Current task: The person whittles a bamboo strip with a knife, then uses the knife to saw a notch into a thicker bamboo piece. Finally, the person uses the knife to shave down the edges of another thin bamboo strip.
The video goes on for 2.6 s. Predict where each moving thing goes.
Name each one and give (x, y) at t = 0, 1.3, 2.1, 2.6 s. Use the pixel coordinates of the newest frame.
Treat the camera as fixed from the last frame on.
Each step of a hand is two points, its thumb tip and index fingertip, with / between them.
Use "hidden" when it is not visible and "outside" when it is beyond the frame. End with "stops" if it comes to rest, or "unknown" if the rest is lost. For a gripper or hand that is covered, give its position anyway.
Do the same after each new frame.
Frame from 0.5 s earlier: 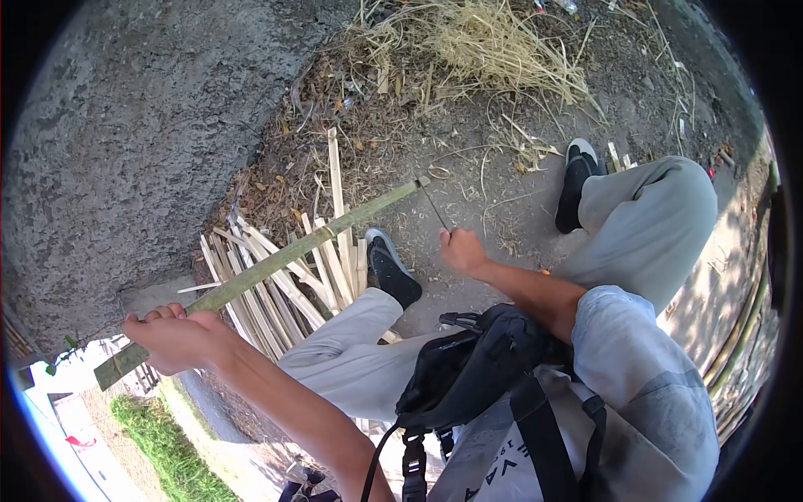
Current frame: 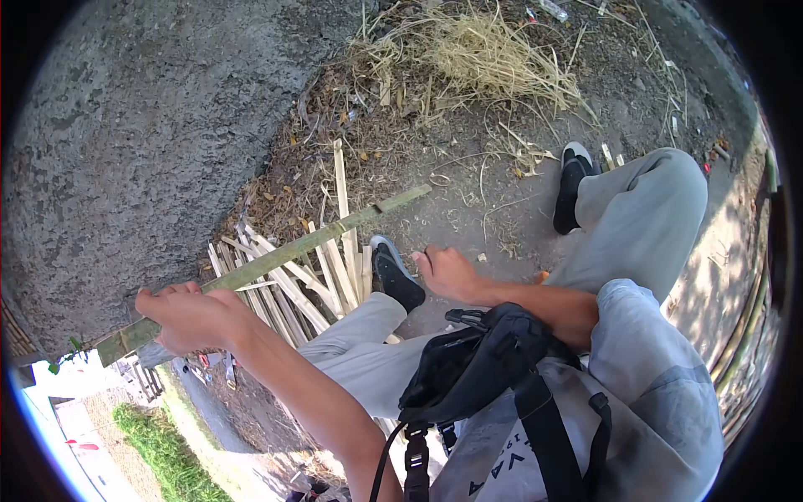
long green bamboo strip: (279, 257) (293, 249) (295, 239) (314, 255)
knife with wooden handle: hidden (447, 216) (417, 216) (391, 206)
left hand: (144, 293)/(162, 299) (150, 292)/(164, 303) (143, 281)/(154, 283) (174, 357)/(193, 364)
right hand: (418, 257)/(428, 258) (461, 224)/(460, 245) (436, 219)/(445, 243) (420, 219)/(433, 230)

